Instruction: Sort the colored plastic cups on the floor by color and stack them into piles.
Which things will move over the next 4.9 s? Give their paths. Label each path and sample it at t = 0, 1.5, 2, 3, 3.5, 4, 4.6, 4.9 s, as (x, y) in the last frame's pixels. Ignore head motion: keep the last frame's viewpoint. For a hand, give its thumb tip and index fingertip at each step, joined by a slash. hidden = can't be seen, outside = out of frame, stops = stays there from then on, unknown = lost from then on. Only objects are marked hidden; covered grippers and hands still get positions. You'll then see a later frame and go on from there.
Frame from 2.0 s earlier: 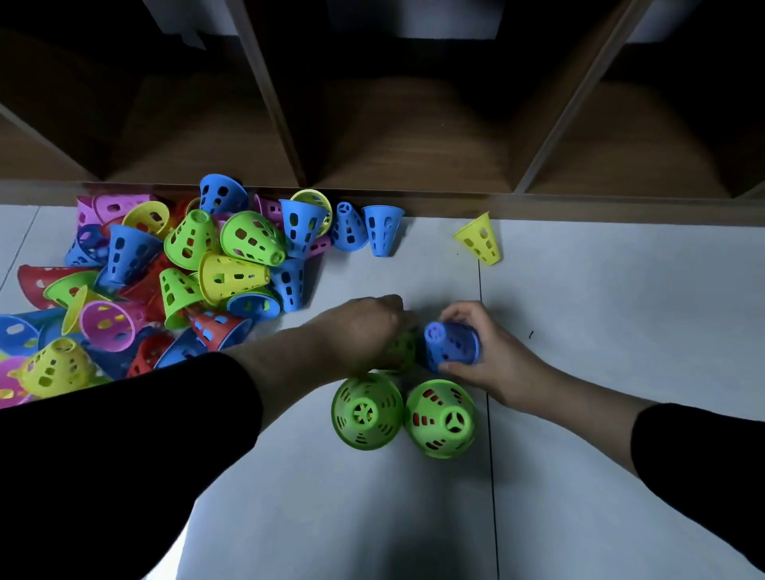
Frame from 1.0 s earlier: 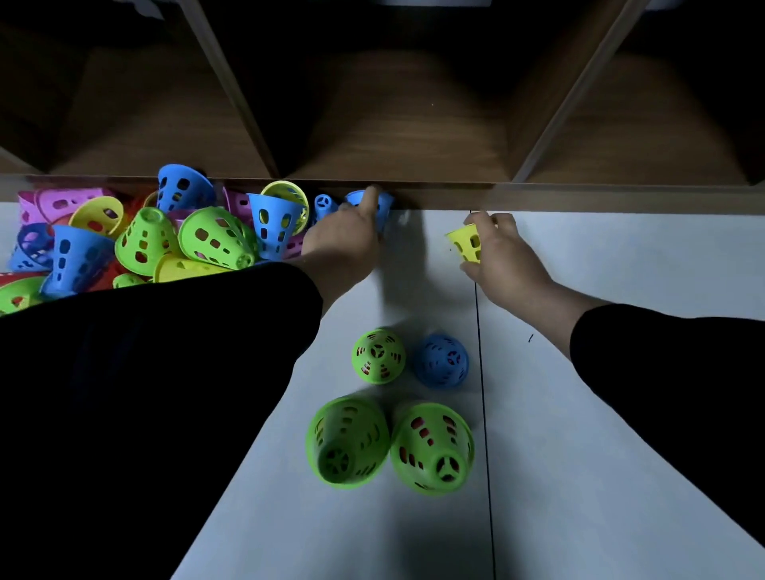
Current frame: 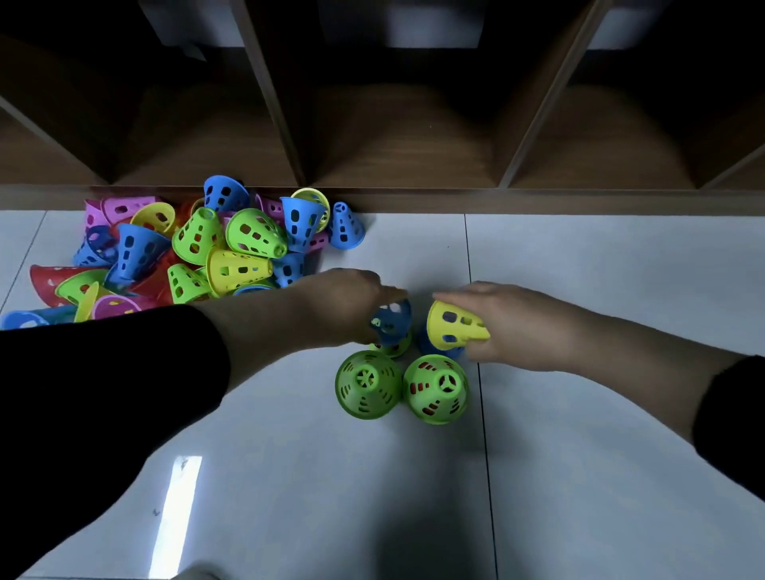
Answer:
blue plastic cup: (391, 321) (365, 331) hidden hidden hidden hidden hidden hidden
yellow plastic cup: (454, 325) (441, 336) (441, 336) hidden hidden hidden hidden hidden
blue plastic cup: hidden (334, 279) (384, 327) (392, 335) stops
nested red and yellow cups: hidden (403, 225) (465, 267) (444, 336) stops
blue plastic cup: (345, 226) (345, 226) (345, 226) (345, 226) (345, 226) (377, 246) (426, 233) (447, 302)
green plastic cup: (256, 233) (256, 233) (256, 233) (256, 233) (256, 233) (251, 220) (298, 243) (382, 311)
left hand: (381, 333)/(407, 288) (335, 297)/(322, 238) (372, 333)/(378, 305) (401, 292)/(404, 259) (371, 232)/(376, 198) (296, 268)/(298, 223) (297, 258)/(299, 218) (389, 320)/(393, 286)
right hand: (463, 346)/(434, 293) (405, 203)/(389, 167) (486, 267)/(493, 262) (439, 353)/(448, 302) (442, 285)/(442, 272) (391, 264)/(377, 228) (440, 245)/(436, 219) (464, 314)/(452, 288)

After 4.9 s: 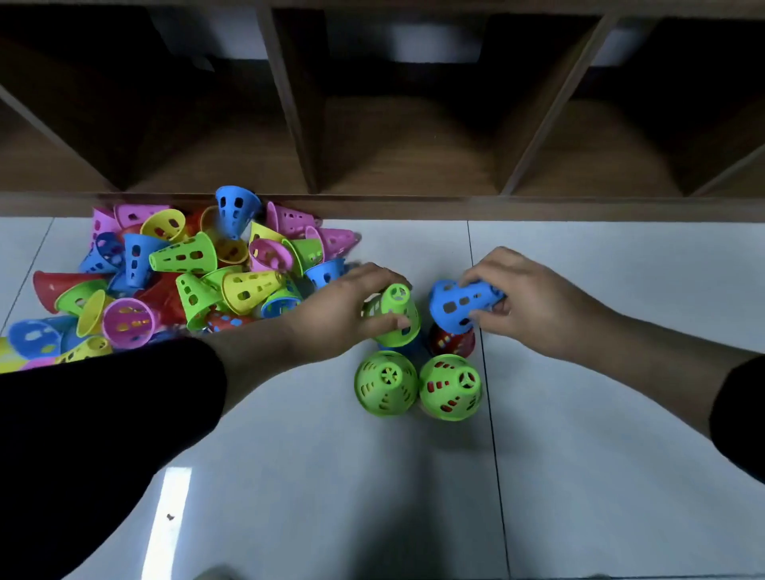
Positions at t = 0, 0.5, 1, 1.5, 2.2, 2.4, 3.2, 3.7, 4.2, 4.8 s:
blue plastic cup: (461, 304) (449, 327) stops
green plastic cup: (396, 313) (396, 329) stops
blue plastic cup: hidden hidden hidden hidden (206, 379) (184, 362) (156, 458) (156, 458) (156, 458) hidden
yellow plastic cup: (251, 289) (251, 289) (251, 289) (251, 289) (245, 302) (230, 280) (260, 434) (254, 436) (254, 436) hidden
red plastic cup: hidden hidden (84, 435) (84, 435) (84, 435) (84, 435) (152, 413) (168, 398) (140, 444) (233, 447)
nested red and blue cups: hidden hidden (200, 360) (200, 360) (200, 360) (200, 360) (200, 360) (217, 354) (221, 383) (270, 440)
left hand: (407, 321)/(409, 289) (365, 303)/(362, 298) (124, 364)/(120, 338) (165, 386)/(187, 344) (200, 365)/(219, 349) (198, 375)/(197, 341) (196, 401)/(179, 374) (196, 402)/(172, 385) (158, 466)/(164, 381) (221, 448)/(242, 420)
right hand: (477, 315)/(465, 290) (469, 325)/(460, 301) (226, 360)/(234, 311) (253, 323)/(233, 279) (259, 319)/(259, 279) (242, 292)/(259, 257) (263, 403)/(297, 374) (228, 373)/(261, 341) (243, 385)/(273, 355) (276, 438)/(301, 400)

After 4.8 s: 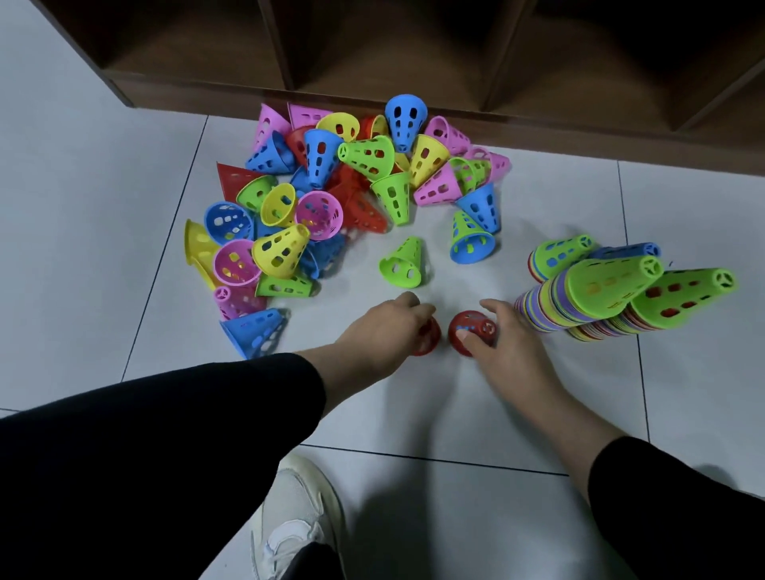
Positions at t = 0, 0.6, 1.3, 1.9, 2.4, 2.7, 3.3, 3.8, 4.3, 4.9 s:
red plastic cup: (426, 336) (412, 330) (412, 330) hidden hidden hidden hidden hidden hidden hidden
nested red and blue cups: (471, 331) (453, 333) (453, 333) (453, 333) hidden hidden hidden hidden hidden hidden
blue plastic cup: (253, 331) (271, 326) (287, 309) (421, 314) (413, 330) (413, 330) (413, 330) hidden hidden hidden
green plastic cup: (403, 263) (403, 263) (378, 237) (482, 323) (462, 330) (462, 330) (462, 330) hidden hidden hidden
yellow plastic cup: (281, 250) (281, 250) (281, 250) (281, 250) (281, 250) (300, 244) (357, 267) (420, 325) (420, 336) (420, 336)
nested green and blue cups: (470, 238) (470, 238) (470, 238) (470, 238) (470, 238) (459, 230) (459, 187) (480, 328) (464, 340) (464, 340)
left hand: (414, 337)/(425, 316) (269, 350)/(252, 312) (296, 324)/(278, 293) (435, 337)/(419, 301) (318, 273)/(290, 228) (301, 267)/(285, 232) (368, 275)/(352, 259) (427, 345)/(417, 304) (397, 325)/(381, 294) (265, 285)/(287, 268)
right hand: (463, 334)/(480, 305) (382, 236)/(414, 245) (360, 231)/(374, 223) (472, 341)/(491, 301) (429, 273)/(440, 250) (450, 222)/(480, 211) (444, 209)/(458, 215) (460, 340)/(489, 309) (450, 328)/(469, 292) (344, 269)/(312, 233)

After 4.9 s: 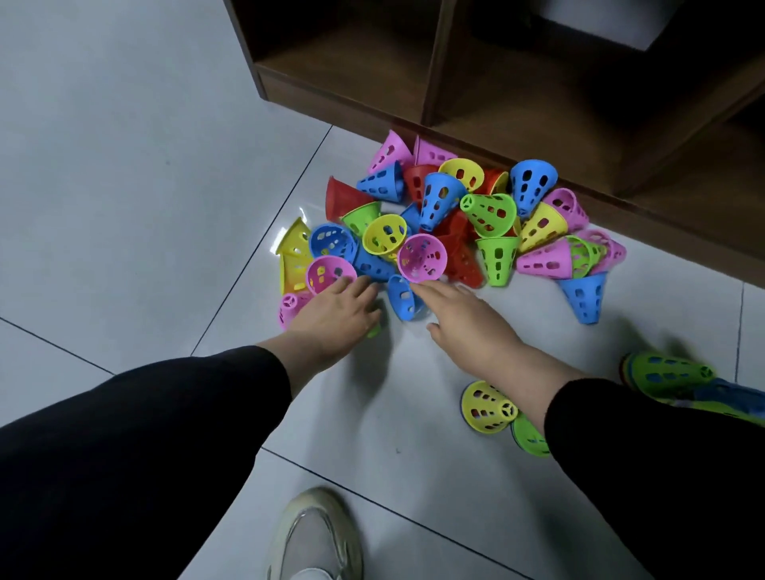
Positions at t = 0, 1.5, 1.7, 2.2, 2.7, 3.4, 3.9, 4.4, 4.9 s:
green plastic cup: (374, 326) (502, 387) (505, 413) (492, 408) (486, 406) stops
blue plastic cup: (406, 298) (636, 391) (623, 454) (552, 430) (541, 431) stops
pink plastic cup: (329, 273) (329, 273) (329, 273) (329, 273) (329, 273) (316, 275) (419, 280) (505, 365) (486, 407)
pink plastic cup: (422, 257) (422, 257) (422, 257) (422, 257) (422, 257) (408, 283) (473, 262) (573, 357) (601, 427)
left hand: (352, 315)/(373, 300) (522, 413)/(510, 370) (529, 445)/(521, 401) (504, 440)/(507, 401) (377, 333)/(359, 292) (320, 292)/(316, 288) (400, 255)/(411, 272) (543, 353)/(527, 367) (500, 458)/(511, 378)
right hand: (434, 322)/(413, 276) (622, 427)/(684, 444) (614, 484)/(664, 484) (562, 456)/(565, 408) (554, 394)/(549, 380) (408, 266)/(434, 278) (476, 254)/(467, 257) (581, 357)/(569, 358) (596, 447)/(621, 424)

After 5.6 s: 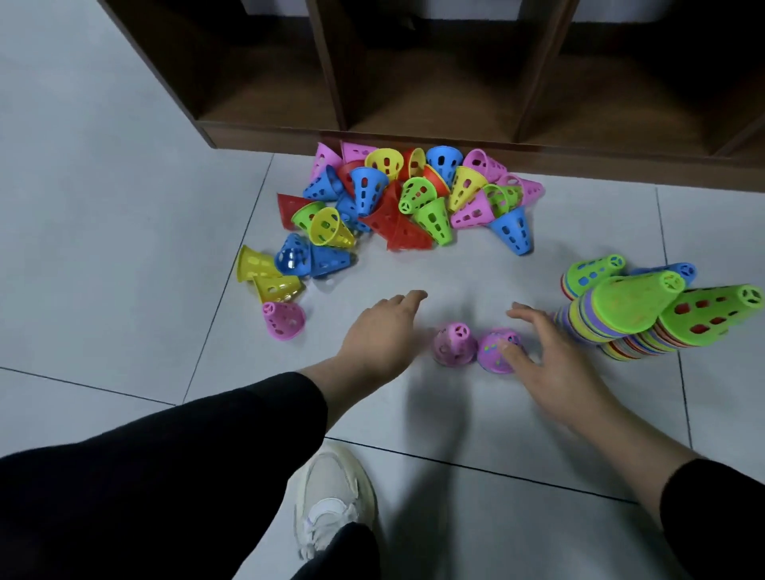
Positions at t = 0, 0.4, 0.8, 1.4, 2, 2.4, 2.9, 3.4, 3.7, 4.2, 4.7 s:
pink plastic cup: (282, 318) (282, 318) (287, 316) (292, 309) (310, 284) (275, 291) (268, 278) (292, 272) (297, 280) (319, 283) (326, 281)
blue plastic cup: (331, 259) (331, 259) (331, 259) (331, 263) (320, 270) (286, 282) (283, 271) (298, 267) (304, 278) (326, 279) (333, 276)
yellow plastic cup: (330, 228) (330, 228) (330, 228) (330, 228) (330, 228) (324, 227) (284, 233) (297, 260) (305, 269) (324, 272) (334, 271)
red plastic cup: (409, 236) (409, 236) (409, 236) (409, 236) (409, 236) (409, 236) (409, 236) (409, 236) (398, 240) (329, 242) (337, 269)
red plastic cup: hidden hidden hidden hidden hidden hidden hidden (368, 219) (368, 219) (263, 166) (203, 155)
left hand: (432, 330)/(421, 291) (270, 315)/(253, 295) (296, 324)/(280, 306) (296, 312)/(279, 301) (321, 279)/(316, 271) (294, 287)/(271, 270) (287, 276)/(257, 251) (316, 270)/(283, 240) (320, 279)/(288, 245) (339, 284)/(306, 244) (348, 283)/(320, 243)
right hand: (501, 344)/(506, 316) (376, 294)/(373, 265) (342, 271)/(309, 240) (343, 265)/(333, 257) (326, 260)/(326, 279) (337, 249)/(316, 222) (284, 224)/(276, 212) (304, 247)/(300, 250) (411, 254)/(395, 226) (337, 233)/(341, 240) (400, 230)/(407, 210)

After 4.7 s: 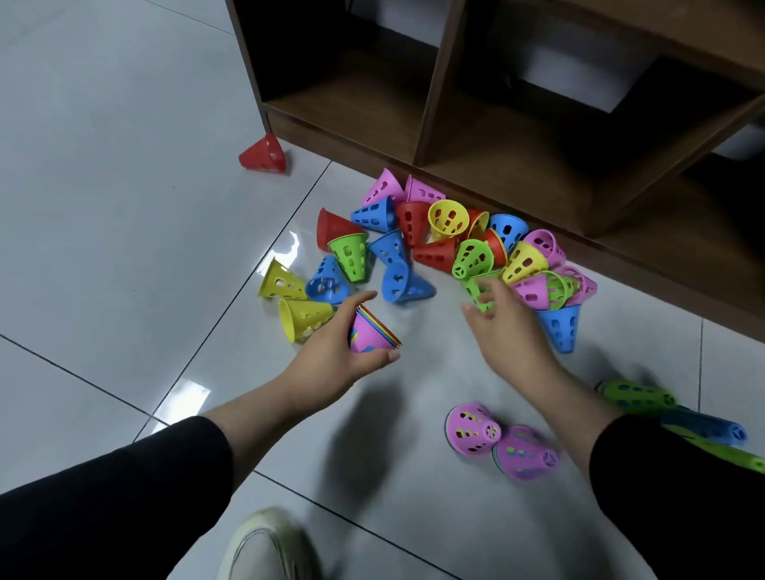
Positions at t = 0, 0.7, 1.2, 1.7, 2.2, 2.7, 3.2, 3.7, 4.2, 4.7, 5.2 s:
pink plastic cup: (368, 335) (394, 323) (449, 376) (478, 426) (482, 423) (476, 425) stops
blue plastic cup: (375, 329) (406, 316) (472, 382) hidden hidden hidden hidden hidden hidden hidden hidden
yellow plastic cup: (379, 325) (411, 312) (483, 386) (495, 408) (506, 428) (517, 447) hidden hidden hidden hidden hidden
red plastic cup: (384, 324) (415, 314) (481, 379) (509, 420) (519, 418) (572, 440) (526, 453) stops
green plastic cup: (482, 291) (471, 309) (576, 324) (539, 462) (533, 470) (533, 470) hidden hidden hidden hidden hidden
blue plastic cup: (405, 285) (405, 285) (405, 285) (405, 285) (405, 285) (405, 285) (405, 285) (422, 317) (415, 320) (441, 319) (511, 341)
green plastic cup: (472, 258) (472, 258) (472, 258) (472, 258) (472, 258) (472, 258) (472, 258) (472, 258) (478, 301) (544, 296) (622, 406)
left hand: (399, 352)/(377, 295) (419, 340)/(397, 285) (462, 409)/(464, 347) (486, 455)/(494, 406) (490, 449)/(501, 398) (483, 454)/(497, 404) (475, 396)/(465, 362) (431, 332)/(411, 306) (424, 339)/(404, 302) (474, 334)/(452, 321) (553, 395)/(536, 366)
right hand: (462, 303)/(473, 281) (467, 324)/(477, 294) (569, 345)/(591, 294) (547, 479)/(545, 442) (515, 433)/(529, 400) (591, 455)/(599, 421) (536, 442)/(546, 417) (510, 338)/(483, 288) (504, 318)/(483, 291) (531, 312)/(543, 312) (573, 391)/(605, 349)

